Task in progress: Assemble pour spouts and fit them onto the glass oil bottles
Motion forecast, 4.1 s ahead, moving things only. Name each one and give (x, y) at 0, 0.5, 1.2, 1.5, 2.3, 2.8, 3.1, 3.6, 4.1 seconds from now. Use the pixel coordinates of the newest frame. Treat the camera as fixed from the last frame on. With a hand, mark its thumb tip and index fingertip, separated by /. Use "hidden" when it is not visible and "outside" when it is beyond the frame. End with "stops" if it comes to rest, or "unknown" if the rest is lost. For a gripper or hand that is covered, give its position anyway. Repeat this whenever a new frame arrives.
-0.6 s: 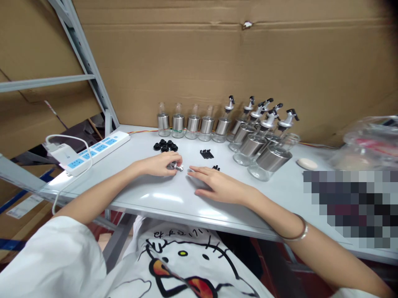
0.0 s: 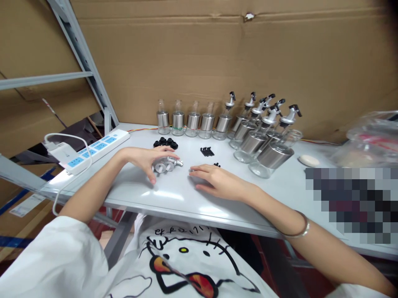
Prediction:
glass oil bottle with steel sleeve: (223, 124) (223, 124) (223, 124) (223, 124) (221, 125) (224, 120) (216, 128) (202, 187) (200, 195)
silver pour spout body: (230, 103) (230, 103) (230, 103) (230, 103) (229, 101) (238, 90) (251, 79) (212, 150) (212, 166)
black spout flip lever: (233, 95) (233, 95) (233, 95) (233, 95) (231, 95) (242, 83) (256, 71) (216, 136) (218, 155)
left hand: (156, 186)/(179, 161) (161, 180)/(177, 160) (160, 183)/(177, 161) (171, 173)/(181, 157) (214, 236)/(233, 211) (216, 231)/(229, 199) (208, 193)/(213, 162) (202, 219)/(220, 192) (201, 221)/(202, 199)
right hand: (197, 186)/(189, 176) (198, 185)/(190, 179) (198, 185)/(190, 179) (197, 182)/(188, 173) (225, 102)/(235, 97) (234, 88)/(234, 85) (244, 75)/(235, 81) (212, 155)/(199, 151) (213, 176)/(199, 164)

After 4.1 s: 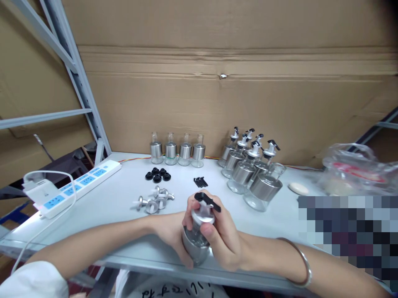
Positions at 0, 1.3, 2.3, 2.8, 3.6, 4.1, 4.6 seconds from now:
glass oil bottle with steel sleeve: (195, 242) (200, 235) (199, 236) (210, 190) (214, 161) (212, 157) (212, 154)
silver pour spout body: (204, 213) (207, 169) hidden hidden hidden hidden hidden
black spout flip lever: (208, 201) (206, 161) hidden hidden hidden hidden hidden
left hand: (197, 282)/(198, 247) (196, 286)/(213, 249) (197, 270)/(213, 248) (202, 254)/(214, 222) (206, 244)/(212, 232) stops
right hand: (205, 228)/(190, 212) (206, 168)/(202, 158) (216, 221)/(224, 233) (221, 158)/(224, 165) (219, 147)/(220, 147) (214, 147)/(219, 144) (214, 150)/(217, 143)

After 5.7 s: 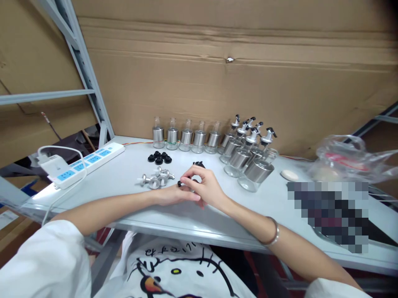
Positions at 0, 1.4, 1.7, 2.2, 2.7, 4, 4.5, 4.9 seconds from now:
silver pour spout body: (188, 184) hidden (190, 198) (190, 198) (190, 199) (190, 196) (191, 198) (192, 199)
black spout flip lever: (182, 183) (213, 164) (212, 166) (209, 168) (207, 167) stops
right hand: (182, 178)/(183, 183) (214, 164)/(209, 165) (216, 167)/(209, 169) (210, 168)/(207, 169) (210, 169)/(205, 165) (192, 185)/(187, 188) (192, 187)/(193, 190) (190, 187)/(198, 190)

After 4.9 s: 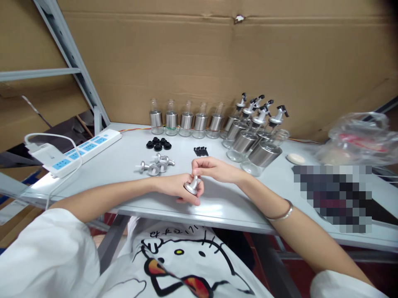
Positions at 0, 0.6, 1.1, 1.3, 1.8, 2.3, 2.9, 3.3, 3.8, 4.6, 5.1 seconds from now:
small black spout plug: (195, 175) (194, 173) (194, 163) (201, 153) (211, 149) (213, 151) (213, 160) (212, 165) (212, 167) hidden hidden
left hand: (202, 207)/(196, 198) (202, 207)/(196, 199) (203, 208)/(195, 199) (203, 207)/(195, 199) (202, 208)/(196, 199) (203, 208)/(196, 199) (203, 208)/(196, 199) (203, 207)/(195, 199) (202, 208)/(196, 199) (203, 207)/(196, 197) (199, 207)/(187, 195)
right hand: (190, 173)/(199, 176) (188, 170)/(199, 176) (190, 161)/(206, 170) (197, 154)/(203, 157) (209, 150)/(211, 151) (213, 151)/(210, 154) (217, 160)/(212, 162) (217, 162)/(208, 166) (219, 160)/(206, 165) (201, 161)/(197, 165) (183, 189)/(198, 188)

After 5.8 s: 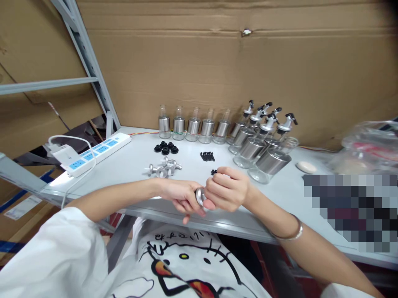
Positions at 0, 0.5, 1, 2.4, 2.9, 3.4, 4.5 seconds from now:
silver pour spout body: (200, 196) (200, 192) (199, 186) (203, 164) (192, 168) (177, 177) hidden
black rubber spout stopper: hidden hidden (193, 187) (153, 136) (156, 144) stops
left hand: (206, 220)/(190, 201) (207, 214)/(191, 209) (188, 190)/(180, 195) (146, 137)/(153, 133) (149, 145)/(152, 138) (177, 154)/(180, 153) (168, 178)/(172, 169)
right hand: (203, 206)/(212, 195) (199, 198)/(212, 191) (198, 194)/(212, 187) (197, 155)/(211, 172) (193, 163)/(197, 173) (190, 180)/(184, 175) (187, 176)/(184, 172)

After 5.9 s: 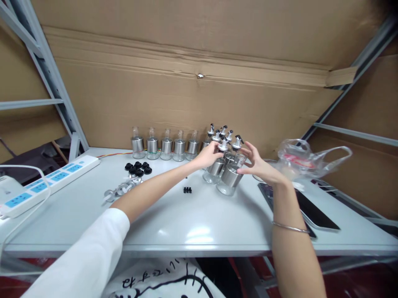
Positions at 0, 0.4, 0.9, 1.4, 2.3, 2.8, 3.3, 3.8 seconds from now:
glass oil bottle with steel sleeve: (215, 168) (215, 185) (222, 179) (225, 175) (223, 191) (223, 182) (227, 173) (220, 176)
silver pour spout with black lever: (223, 144) (225, 159) (234, 153) (235, 152) (235, 159) (248, 152) (213, 168) (163, 189)
glass oil bottle with steel sleeve: (231, 177) (229, 173) hidden hidden hidden hidden hidden (206, 165)
left hand: (222, 155)/(222, 146) (225, 173)/(227, 169) (233, 171)/(230, 163) (236, 168)/(230, 161) (238, 164)/(238, 163) (239, 162)/(234, 156) (234, 182)/(223, 155) (165, 210)/(164, 188)
right hand: (236, 168)/(243, 142) (228, 166)/(233, 146) (229, 156)/(231, 154) (243, 145)/(240, 144) (240, 154)/(229, 158) (260, 150)/(250, 150) unknown

